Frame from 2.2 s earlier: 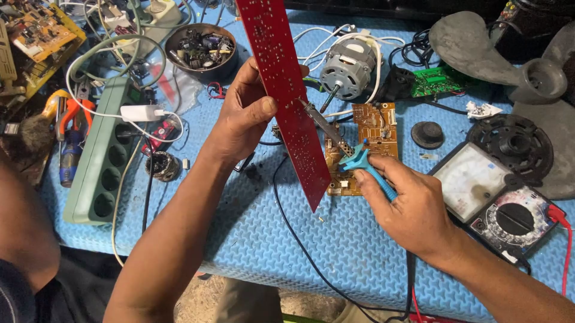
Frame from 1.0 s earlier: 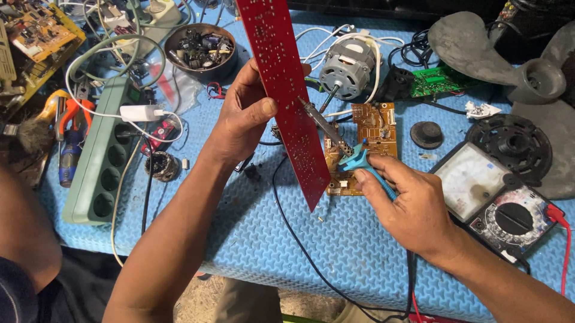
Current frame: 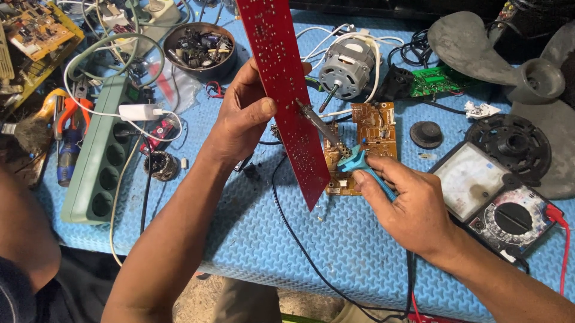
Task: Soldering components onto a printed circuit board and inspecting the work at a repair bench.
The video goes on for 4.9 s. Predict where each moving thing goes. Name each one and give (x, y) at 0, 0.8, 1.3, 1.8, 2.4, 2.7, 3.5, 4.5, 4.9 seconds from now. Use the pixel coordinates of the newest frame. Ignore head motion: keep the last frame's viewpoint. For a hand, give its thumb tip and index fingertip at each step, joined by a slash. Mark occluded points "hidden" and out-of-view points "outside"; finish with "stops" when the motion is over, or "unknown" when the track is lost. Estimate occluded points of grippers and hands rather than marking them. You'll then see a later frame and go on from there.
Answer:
long red circuit board: (280, 76) (282, 81) (274, 83) (281, 98) (286, 115) (293, 116) (301, 124) (308, 129) (308, 124)
blue-handled soldering iron: (354, 161) (376, 134) (393, 138) (375, 190) (386, 186) (405, 196) (367, 212) (360, 221) (357, 220)
left hand: (273, 107)/(288, 64) (268, 94)/(285, 63) (245, 82)/(286, 69) (250, 89)/(299, 84) (253, 105)/(299, 99) (267, 118)/(302, 110) (276, 124)/(294, 131) (303, 140)/(313, 107) (297, 137)/(308, 105)
right hand: (358, 179)/(363, 163) (384, 151)/(383, 148) (404, 164)/(411, 136) (413, 234)/(379, 205) (397, 236)/(394, 197) (392, 243)/(412, 212) (364, 246)/(370, 230) (359, 254)/(361, 235) (356, 251)/(356, 235)

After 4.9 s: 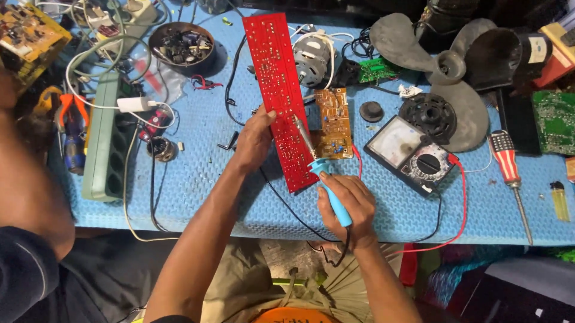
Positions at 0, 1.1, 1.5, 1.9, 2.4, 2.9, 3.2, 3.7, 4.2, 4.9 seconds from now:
left hand: (275, 116)/(281, 92) (276, 118)/(283, 91) (275, 116)/(282, 89) (275, 117)/(282, 90) (275, 117)/(285, 90) (277, 115)/(290, 97) stops

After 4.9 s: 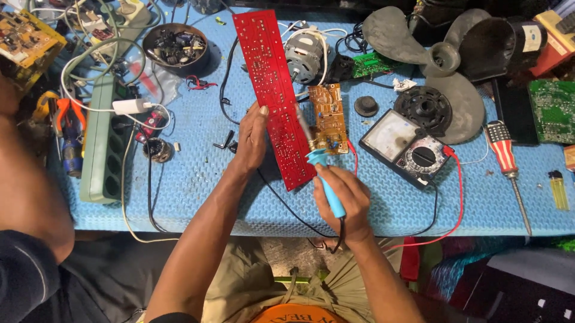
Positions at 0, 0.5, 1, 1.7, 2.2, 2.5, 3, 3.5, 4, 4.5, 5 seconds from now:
long red circuit board: (276, 102) (274, 102) (274, 101) (276, 103) (274, 100) (275, 98) (269, 97) (279, 97) (284, 77) (288, 91) (284, 91)
blue-handled soldering iron: (317, 158) (311, 158) (313, 157) (336, 149) (340, 146) (332, 141) (339, 133) (339, 128) (368, 130) (344, 133) (339, 130)
left hand: (267, 111)/(282, 92) (266, 112)/(281, 92) (267, 111)/(284, 94) (263, 111)/(282, 96) (269, 110)/(288, 108) (264, 110)/(281, 112) (262, 108)/(279, 111) (270, 106)/(288, 105) (265, 89)/(281, 94) (275, 100)/(286, 92) (274, 106)/(281, 95)
right hand: (314, 177)/(314, 167) (310, 179)/(309, 168) (314, 178)/(313, 167) (332, 167)/(333, 156) (329, 170)/(335, 156) (304, 168)/(318, 153) (311, 163)/(318, 149) (296, 164)/(323, 144) (348, 162)/(357, 143) (319, 154)/(327, 150) (318, 152)/(324, 148)

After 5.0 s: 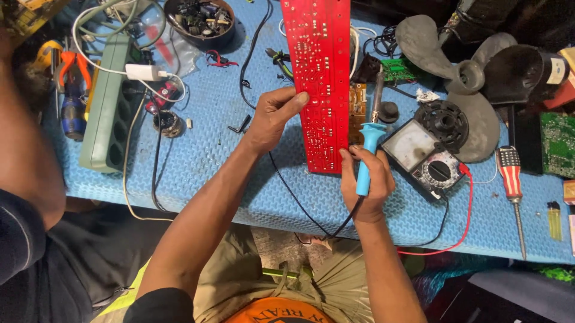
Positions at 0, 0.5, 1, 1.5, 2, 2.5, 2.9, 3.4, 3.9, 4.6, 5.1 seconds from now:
long red circuit board: (322, 83) (320, 84) (320, 84) (326, 89) (323, 87) (327, 87) (331, 86) stops
left hand: (307, 96)/(316, 86) (311, 96)/(316, 88) (308, 95)/(313, 91) (311, 96)/(319, 82) (312, 94)/(316, 76) (315, 103)/(320, 85) (321, 111)/(326, 92) (323, 116)/(329, 96) (325, 123)/(329, 100) (326, 126)/(331, 103) (326, 128)/(331, 105)
right hand: (345, 151)/(354, 148) (342, 151)/(352, 147) (342, 151)/(351, 147) (347, 150)/(358, 146) (356, 158)/(365, 146) (337, 158)/(363, 144) (326, 159)/(361, 144) stops

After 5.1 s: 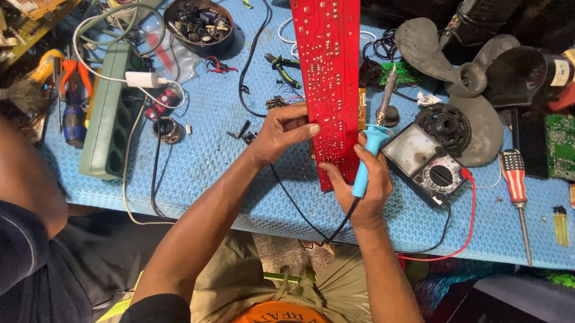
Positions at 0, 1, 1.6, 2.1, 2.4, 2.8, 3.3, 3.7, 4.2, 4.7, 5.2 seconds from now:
long red circuit board: (332, 94) (335, 127) (372, 152) (386, 160) (389, 164) (390, 168) (389, 167) (394, 170) (400, 171) stops
blue-handled soldering iron: (376, 135) (404, 143) (472, 122) (490, 131) (501, 135) (517, 132) (498, 138) (507, 141) (512, 142) (521, 142) (514, 135)
left hand: (324, 134)/(328, 111) (317, 135)/(314, 102) (347, 171)/(346, 145) (352, 180)/(359, 163) (353, 182)/(362, 168) (357, 187)/(364, 174) (350, 188)/(356, 176) (353, 193)/(362, 180) (359, 196)/(366, 183) (364, 198)/(372, 185) (361, 198)/(371, 186)
right hand: (323, 164)/(357, 148) (353, 165)/(384, 155) (380, 151)/(435, 146) (388, 161)/(455, 156) (395, 164)/(463, 154) (414, 166)/(482, 151) (390, 179)/(458, 167) (395, 182)/(466, 171) (405, 182)/(473, 171) (408, 184)/(478, 173) (412, 182)/(473, 170)

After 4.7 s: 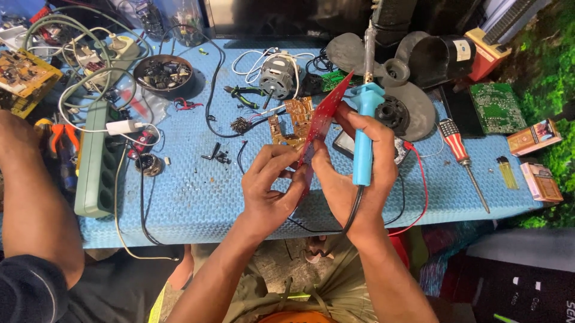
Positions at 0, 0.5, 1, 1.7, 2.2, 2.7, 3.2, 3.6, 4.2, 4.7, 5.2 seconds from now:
long red circuit board: (316, 139) (315, 140) (313, 142) (311, 145) (312, 140) (311, 140) (291, 102) (275, 35) (263, 44) (267, 50) (270, 49)
blue-handled soldering iron: (368, 94) (365, 92) (364, 86) (378, 86) (372, 96) (368, 97) (331, 56) outside outside outside outside
left hand: (302, 170)/(300, 155) (300, 171)/(300, 156) (300, 170)/(301, 156) (289, 164)/(285, 154) (292, 161)/(289, 150) (294, 158)/(290, 146) (273, 103)/(268, 84) (257, 32)/(255, 3) (229, 18)/(246, 1) (230, 11)/outside (231, 21)/(247, 13)
right hand: (318, 145)/(347, 121) (322, 144)/(346, 120) (316, 140)/(346, 115) (338, 134)/(371, 112) (316, 140)/(352, 121) (329, 134)/(355, 118) (328, 89)/(329, 76) (300, 13)/outside (284, 9)/outside (285, 7)/outside (290, 14)/outside

